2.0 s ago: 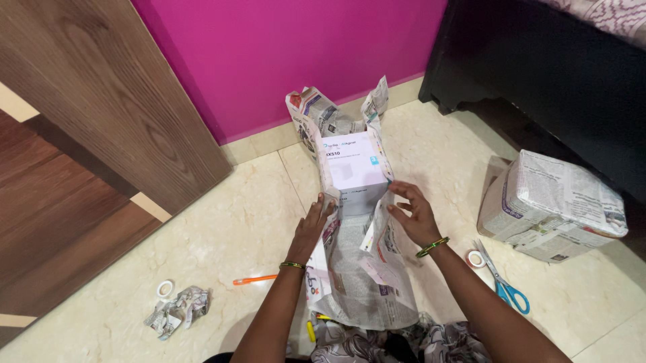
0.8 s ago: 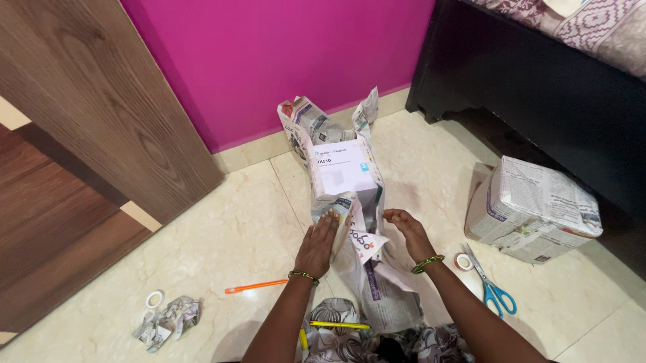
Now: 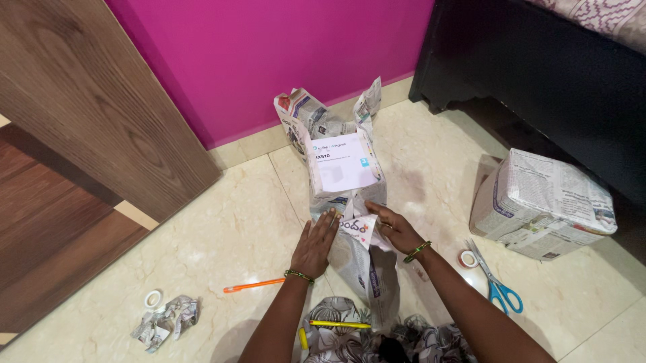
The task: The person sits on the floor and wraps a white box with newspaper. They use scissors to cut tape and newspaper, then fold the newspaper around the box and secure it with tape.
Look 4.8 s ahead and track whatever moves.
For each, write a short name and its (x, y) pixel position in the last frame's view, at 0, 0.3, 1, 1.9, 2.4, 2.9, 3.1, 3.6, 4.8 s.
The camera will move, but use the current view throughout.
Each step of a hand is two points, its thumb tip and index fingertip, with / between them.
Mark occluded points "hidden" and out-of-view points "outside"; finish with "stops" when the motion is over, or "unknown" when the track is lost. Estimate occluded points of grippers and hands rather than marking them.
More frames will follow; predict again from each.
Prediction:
left hand: (323, 250)/(338, 216) (324, 245)/(338, 218) (328, 246)/(338, 223) (336, 256)/(334, 216) (330, 250)/(333, 227) (319, 262)/(326, 240) (317, 263)/(315, 230) (324, 254)/(331, 232) (326, 236)/(340, 212)
right hand: (381, 229)/(367, 207) (386, 230)/(367, 203) (383, 248)/(361, 221) (368, 249)/(364, 204) (369, 244)/(360, 221) (382, 249)/(359, 233) (384, 243)/(369, 233) (324, 301)/(346, 284) (354, 274)/(368, 278)

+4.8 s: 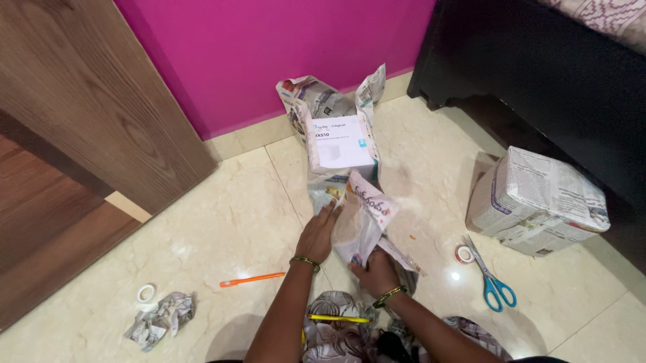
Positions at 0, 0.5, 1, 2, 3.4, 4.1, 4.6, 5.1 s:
left hand: (324, 229)/(339, 205) (332, 256)/(337, 218) (326, 262)/(339, 221) (330, 276)/(341, 242) (337, 267)/(343, 242) (375, 272)/(363, 230) (373, 261)/(368, 233) (377, 241)/(372, 215)
right hand: (351, 267)/(365, 272) (342, 286)/(343, 289) (434, 240)/(410, 215) (390, 276)/(369, 240) (370, 279)/(378, 227) (421, 229)/(412, 231) (412, 223)/(414, 233) (400, 252)/(414, 242)

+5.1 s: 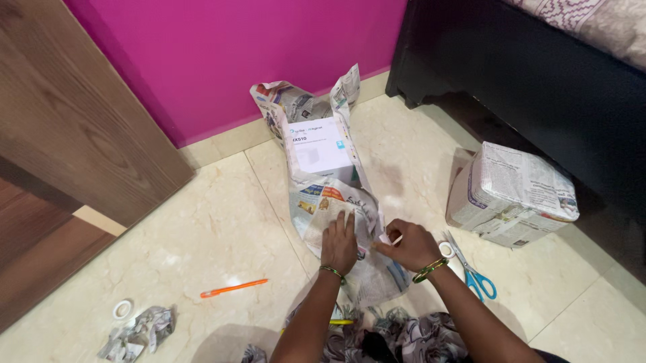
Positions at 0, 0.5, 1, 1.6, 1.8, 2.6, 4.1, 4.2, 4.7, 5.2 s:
left hand: (357, 238)/(351, 213) (363, 232)/(354, 201) (355, 247)/(355, 209) (358, 236)/(354, 210) (335, 235)/(333, 212) (306, 218)/(301, 211) (347, 239)/(338, 212) (344, 239)/(339, 214) (319, 283)/(325, 225) (308, 245)/(322, 232)
right hand: (377, 248)/(391, 238) (378, 241)/(383, 241) (358, 254)/(365, 250) (356, 227)/(353, 200) (350, 229)/(343, 204) (333, 228)/(325, 207) (356, 228)/(358, 220) (364, 214)/(380, 199) (357, 226)/(357, 226) (363, 226)/(363, 227)

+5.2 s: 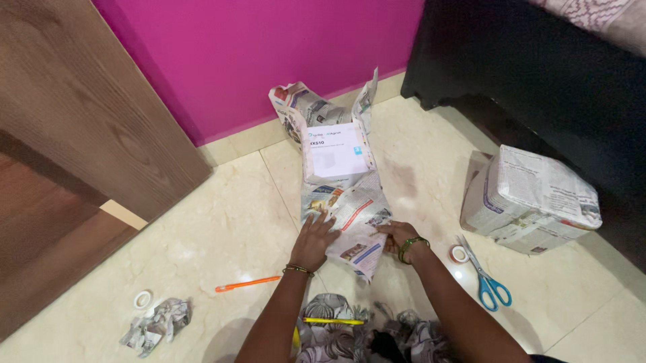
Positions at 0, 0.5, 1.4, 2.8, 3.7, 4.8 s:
newspaper wrapping sheet: (343, 195) (336, 217) (330, 223) (331, 221) (338, 227) (337, 226)
white box: (337, 152) (333, 179) (324, 188) (324, 194) (328, 185) (312, 176)
left hand: (324, 244)/(338, 232) (328, 250)/(332, 241) (292, 222)/(302, 203) (298, 221)/(307, 211) (296, 223)/(311, 194) (297, 235)/(301, 232)
right hand: (379, 227)/(378, 229) (376, 234)/(376, 222) (365, 229)/(370, 225) (361, 209)/(370, 209) (377, 205)/(386, 211) (350, 231)/(357, 217)

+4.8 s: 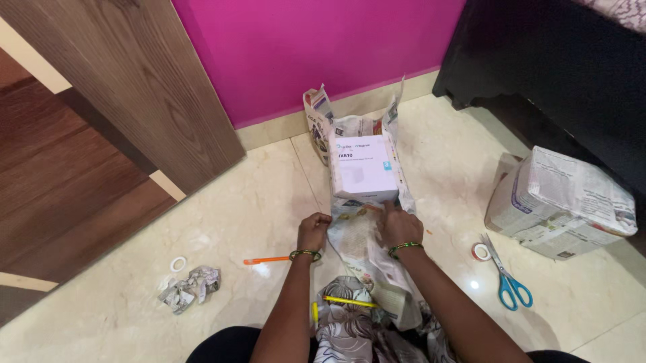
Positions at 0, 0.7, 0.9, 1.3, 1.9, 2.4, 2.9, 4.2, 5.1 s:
newspaper wrapping sheet: (366, 217) (371, 221) (370, 215) (372, 206) (377, 214) (386, 201) (391, 197) (389, 194) (388, 192)
left hand: (325, 223)/(329, 220) (336, 229)/(341, 225) (338, 228)/(342, 211) (333, 221)/(338, 202) (340, 225)/(348, 212) (353, 227)/(362, 206) (362, 222)/(369, 195) (395, 225)/(394, 202) (404, 209)/(402, 184)
right hand: (380, 222)/(387, 209) (392, 218)/(397, 213) (385, 214)/(391, 209) (374, 211)/(382, 197) (394, 226)/(399, 213) (415, 173)/(427, 170) (446, 179)/(432, 196) (446, 182)/(419, 196) (413, 207)/(407, 191)

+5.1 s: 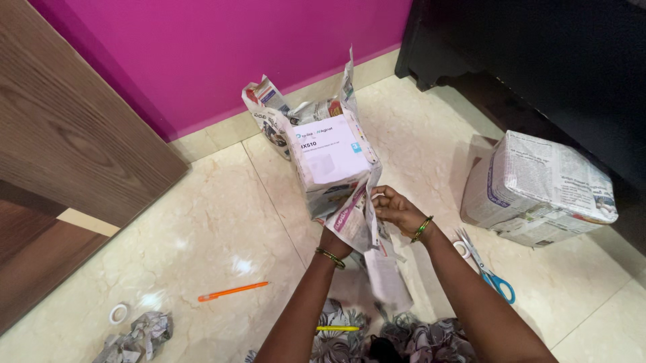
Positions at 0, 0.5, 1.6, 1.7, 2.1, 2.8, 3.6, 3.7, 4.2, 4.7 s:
newspaper wrapping sheet: (348, 200) (350, 195) (335, 193) (335, 194) (339, 192) (340, 196) stops
left hand: (367, 218)/(363, 191) (337, 185)/(356, 187) (298, 164)/(299, 154) (304, 169)/(306, 162) (347, 202)/(309, 170) (333, 202)/(310, 163) (253, 192)/(261, 189) (276, 208)/(281, 205) (335, 238)/(334, 221) (343, 230)/(335, 218)
right hand: (377, 213)/(370, 195) (381, 214)/(367, 196) (339, 213)/(340, 187) (338, 213)/(339, 187) (347, 207)/(340, 193) (357, 228)/(364, 238) (382, 204)/(375, 211) (387, 205)/(379, 201) (379, 208)/(364, 199) (372, 209)/(359, 201)

